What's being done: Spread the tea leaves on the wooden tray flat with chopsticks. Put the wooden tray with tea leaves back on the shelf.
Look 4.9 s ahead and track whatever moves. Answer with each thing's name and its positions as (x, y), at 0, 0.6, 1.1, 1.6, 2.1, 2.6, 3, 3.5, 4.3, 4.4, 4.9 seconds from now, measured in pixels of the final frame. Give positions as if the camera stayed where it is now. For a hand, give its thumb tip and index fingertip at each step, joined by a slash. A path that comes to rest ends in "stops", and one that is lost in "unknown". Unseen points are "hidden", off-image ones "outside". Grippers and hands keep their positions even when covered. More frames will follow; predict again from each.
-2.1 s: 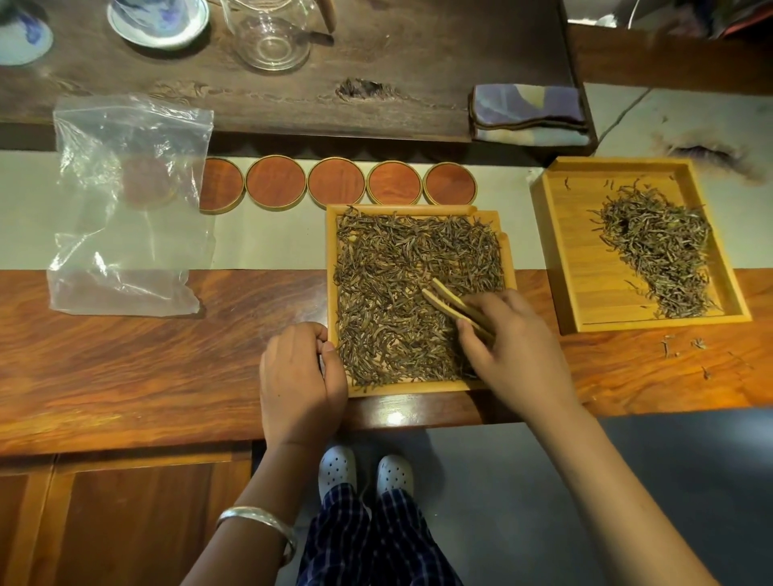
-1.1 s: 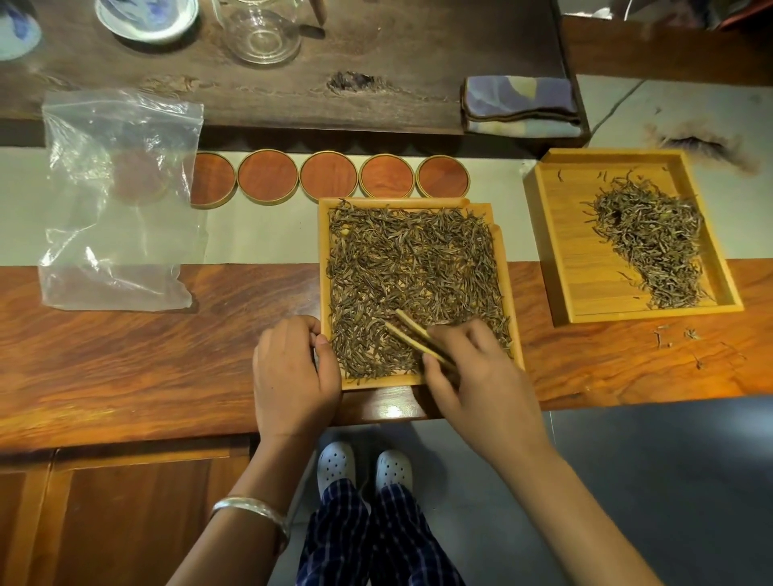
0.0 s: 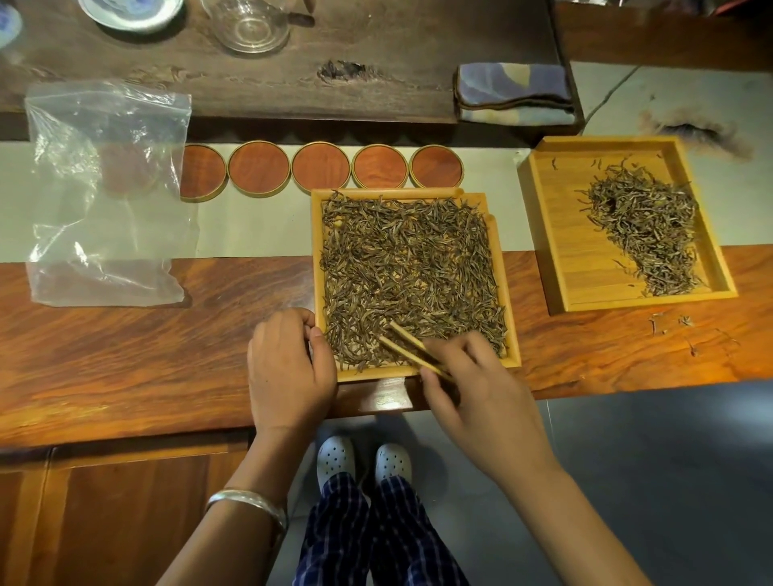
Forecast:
square wooden tray full of tea leaves: (411, 283) (411, 283) (411, 283) (411, 283) (411, 283) (411, 283) (411, 283) (411, 282) (422, 275) (410, 264) (95, 167)
bamboo tongs (chopsticks): (420, 353) (432, 346) (505, 366) (511, 352) (400, 89) (361, 88) (386, 76) stops
left hand: (314, 330)/(314, 329) (313, 332)/(312, 328) (313, 331)/(313, 329) (313, 330)/(313, 329) (312, 329)/(311, 334) (310, 332)/(313, 334) (313, 331)/(315, 334) (312, 331)/(311, 304) (314, 315)/(332, 287) (294, 311)/(307, 268) outside
right hand: (424, 368)/(422, 343) (434, 360)/(436, 338) (505, 386)/(508, 358) (510, 372)/(515, 344) (407, 103)/(406, 87) (369, 97)/(363, 82) (457, 103)/(461, 69) (512, 314)/(503, 295) (523, 259)/(500, 270) (520, 249)/(494, 257) (364, 50)/(290, 99)

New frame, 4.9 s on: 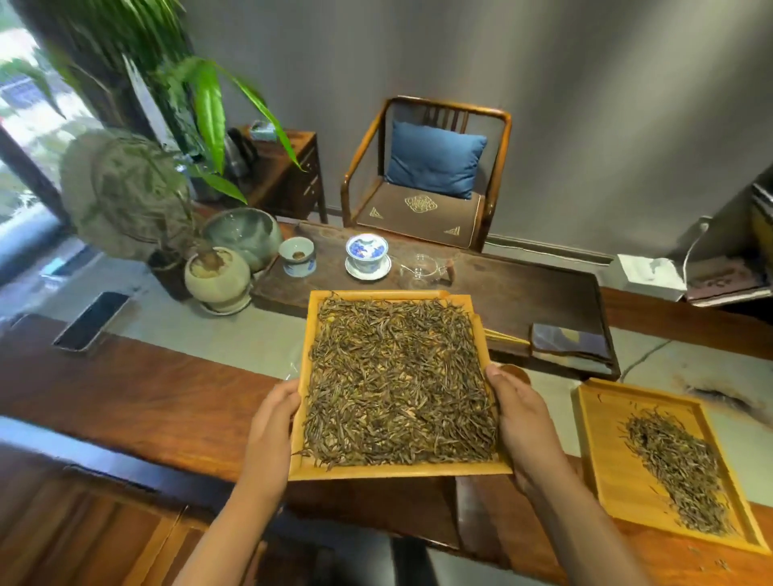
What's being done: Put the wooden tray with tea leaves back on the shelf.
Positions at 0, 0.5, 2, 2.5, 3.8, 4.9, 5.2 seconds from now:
square wooden tray full of tea leaves: (397, 381) (210, 403) hidden hidden hidden hidden hidden
left hand: (296, 398)/(320, 389) (53, 518)/(99, 489) unknown
right hand: (491, 367)/(463, 374) (303, 330)/(296, 367) unknown

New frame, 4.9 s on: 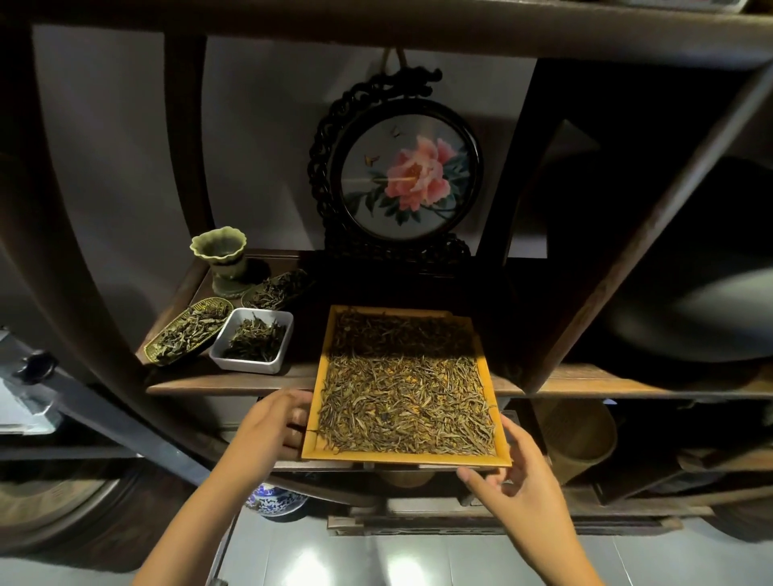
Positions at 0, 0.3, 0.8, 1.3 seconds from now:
square wooden tray full of tea leaves: (405, 384) (406, 383) (406, 360) (407, 337)
left hand: (296, 398)/(320, 403) (325, 478)/(321, 404) (333, 433)/(322, 400) (340, 404)/(326, 390)
right hand: (459, 479)/(489, 418) (460, 473)/(488, 424) (457, 440)/(482, 407) (460, 409)/(485, 382)

